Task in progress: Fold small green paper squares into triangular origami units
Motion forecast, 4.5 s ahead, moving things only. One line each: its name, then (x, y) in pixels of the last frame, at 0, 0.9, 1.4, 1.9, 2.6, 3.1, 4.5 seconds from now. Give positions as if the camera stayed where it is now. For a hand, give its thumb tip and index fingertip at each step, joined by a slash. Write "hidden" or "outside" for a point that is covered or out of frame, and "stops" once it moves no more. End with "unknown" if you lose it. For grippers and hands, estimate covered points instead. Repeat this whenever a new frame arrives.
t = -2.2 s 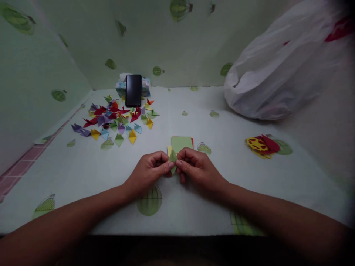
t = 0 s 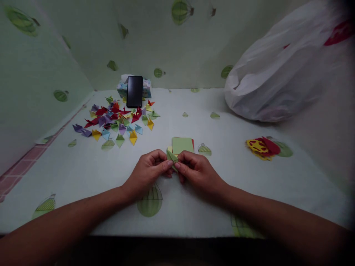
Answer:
left hand: (175, 162)/(169, 166) (176, 164)/(169, 168) (172, 159)/(174, 157) (175, 164)/(175, 159) (174, 162)/(171, 160) (172, 160)/(172, 160) (174, 160)/(173, 165)
right hand: (174, 163)/(182, 171) (175, 161)/(180, 166) (177, 158)/(182, 170) (176, 161)/(186, 163) (179, 159)/(182, 163) (176, 163)/(181, 169) (175, 163)/(182, 169)

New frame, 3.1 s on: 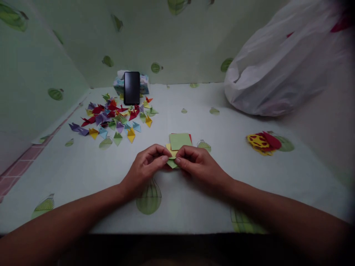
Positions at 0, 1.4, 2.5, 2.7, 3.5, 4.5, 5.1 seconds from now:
left hand: (170, 157)/(171, 157) (172, 157)/(172, 162) (174, 159)/(171, 163) (174, 158)/(172, 161) (174, 159)/(171, 161) (177, 163)/(171, 162) (175, 164)/(169, 157)

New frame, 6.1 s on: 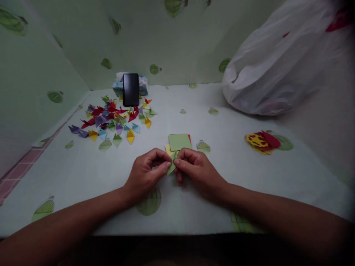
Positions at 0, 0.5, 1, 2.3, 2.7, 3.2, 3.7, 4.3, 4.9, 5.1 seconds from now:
folded green origami paper: (172, 164) (172, 165) (172, 166) (171, 169) (171, 169) (170, 170) (171, 168) (173, 173) (175, 172) (175, 170)
left hand: (171, 164)/(170, 163) (171, 165)/(170, 165) (170, 165)/(170, 165) (173, 159)/(171, 163) (174, 161)/(170, 164) (174, 159)/(169, 164) (174, 159)/(169, 167) (176, 164)/(168, 170) (180, 173)/(170, 178) (178, 172)/(171, 176)
right hand: (172, 160)/(180, 168) (172, 161)/(180, 169) (171, 162)/(178, 168) (171, 162)/(178, 171) (171, 162)/(177, 171) (171, 162)/(178, 171) (172, 161)/(178, 170) (171, 160)/(179, 168) (173, 160)/(183, 172) (178, 149)/(180, 166)

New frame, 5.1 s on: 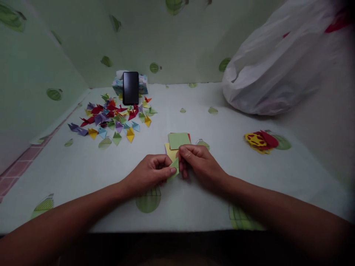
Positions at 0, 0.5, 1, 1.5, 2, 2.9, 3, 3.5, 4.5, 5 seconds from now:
folded green origami paper: (175, 168) (173, 167) (174, 163) (169, 154) (169, 157) (169, 159) (169, 160) (168, 161) (170, 159) (169, 158)
left hand: (178, 170)/(171, 174) (178, 168)/(169, 174) (176, 164)/(174, 169) (172, 158)/(167, 162) (170, 164)/(164, 170) (166, 165)/(168, 169) (166, 164)/(168, 168) (168, 165)/(168, 170) (168, 167)/(162, 168) (169, 165)/(163, 168)
right hand: (178, 147)/(179, 164) (173, 152)/(180, 168) (175, 149)/(181, 164) (169, 158)/(175, 157) (171, 156)/(177, 159) (172, 160)/(172, 160) (172, 160)/(171, 160) (173, 160)/(173, 163) (176, 156)/(174, 160) (177, 156)/(178, 163)

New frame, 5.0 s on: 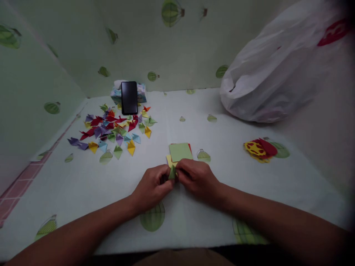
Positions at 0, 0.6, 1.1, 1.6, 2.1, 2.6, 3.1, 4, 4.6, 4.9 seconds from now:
folded green origami paper: (172, 173) (171, 169) (172, 168) (173, 167) (171, 167) (169, 167) (168, 172) (169, 178) (173, 180) (175, 181)
left hand: (172, 181)/(167, 185) (173, 177)/(169, 182) (173, 175)/(169, 176) (172, 174)/(171, 176) (173, 172)/(176, 163) (171, 169)/(177, 169) (168, 167)/(170, 173) (171, 170)/(175, 173) (173, 169)/(172, 168) (175, 175)/(173, 178)
right hand: (180, 171)/(181, 178) (181, 170)/(182, 179) (184, 173)/(180, 179) (177, 176)/(173, 174) (176, 176)/(171, 180) (171, 175)/(168, 181) (173, 181)/(167, 184) (172, 175)/(174, 175) (173, 176)/(179, 178) (173, 174)/(180, 177)

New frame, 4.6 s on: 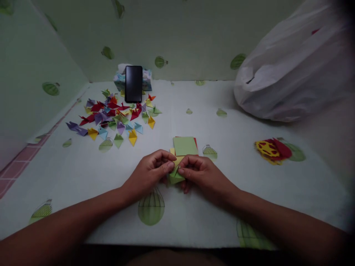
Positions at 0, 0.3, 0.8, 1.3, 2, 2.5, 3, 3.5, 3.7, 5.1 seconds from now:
folded green origami paper: (176, 174) (179, 176) (178, 176) (176, 175) (178, 179) (178, 180) stops
left hand: (177, 163)/(176, 162) (179, 169)/(177, 172) (178, 170)/(176, 173) (176, 166)/(173, 171) (178, 172)/(174, 175) (179, 171)/(175, 174) (178, 174)/(174, 177) stops

